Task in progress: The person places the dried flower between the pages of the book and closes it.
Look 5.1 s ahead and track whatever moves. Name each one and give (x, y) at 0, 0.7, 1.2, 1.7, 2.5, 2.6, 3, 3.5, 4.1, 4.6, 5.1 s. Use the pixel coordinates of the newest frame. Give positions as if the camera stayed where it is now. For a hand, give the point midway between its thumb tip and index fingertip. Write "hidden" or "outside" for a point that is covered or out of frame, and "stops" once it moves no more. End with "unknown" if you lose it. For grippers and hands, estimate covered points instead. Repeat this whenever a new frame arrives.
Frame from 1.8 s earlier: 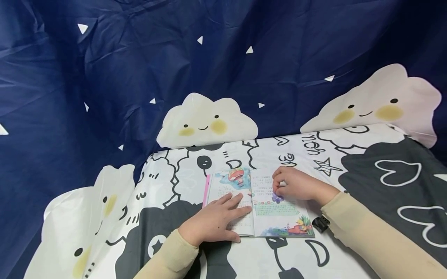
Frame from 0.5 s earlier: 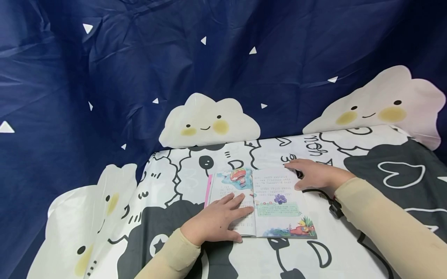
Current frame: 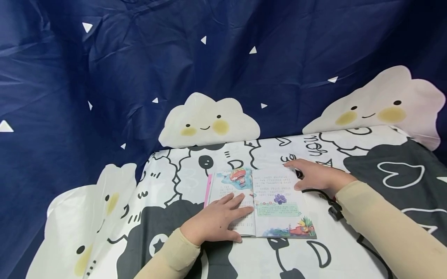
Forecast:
right hand: (294, 176) (301, 184) (298, 181) (291, 167) (269, 183) (266, 186) (258, 202) (256, 216) (284, 210) (305, 193) (326, 187)

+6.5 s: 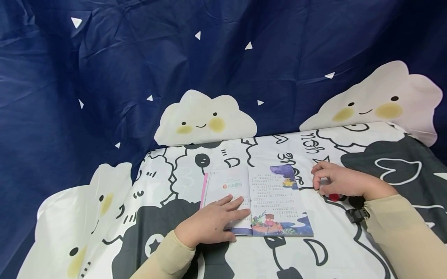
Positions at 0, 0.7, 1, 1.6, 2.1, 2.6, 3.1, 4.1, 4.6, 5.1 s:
green dried leaf sprig: (321, 193) (305, 188) (293, 184) (279, 198) (280, 200) stops
right hand: (324, 191) (317, 184) (306, 183) (287, 191) (285, 190) (285, 185) (293, 178) (292, 172) stops

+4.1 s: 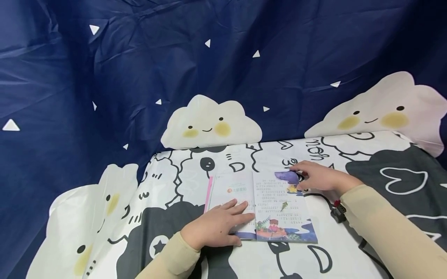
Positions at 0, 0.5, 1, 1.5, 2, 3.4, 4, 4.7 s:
right hand: (297, 178) (297, 178) (297, 178) (297, 178) (299, 180) (269, 183) (257, 204) (262, 212)

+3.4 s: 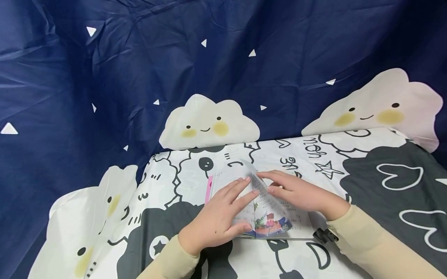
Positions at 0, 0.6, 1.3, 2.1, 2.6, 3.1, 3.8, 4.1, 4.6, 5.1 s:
left hand: (260, 209) (259, 220) (252, 229) stops
right hand: (267, 181) (256, 202) (260, 210) (283, 213) (290, 210) (305, 203) (330, 196) (343, 199) stops

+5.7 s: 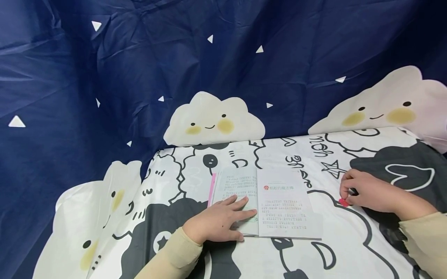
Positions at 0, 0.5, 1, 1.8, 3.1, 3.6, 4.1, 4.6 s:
red dried flower: (344, 202) (342, 198) (327, 191) (287, 194) (280, 199) stops
right hand: (350, 199) (349, 196) (335, 189) (295, 192) (292, 188) (304, 189) stops

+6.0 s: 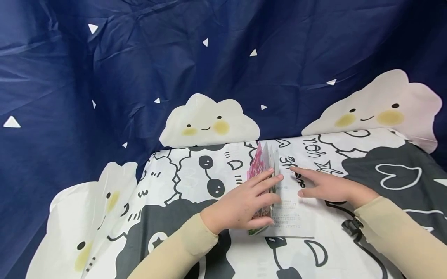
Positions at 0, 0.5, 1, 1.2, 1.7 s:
left hand: (282, 211) (283, 221) (273, 225) (270, 224) unknown
right hand: (299, 180) (303, 170) (299, 189) (299, 193) unknown

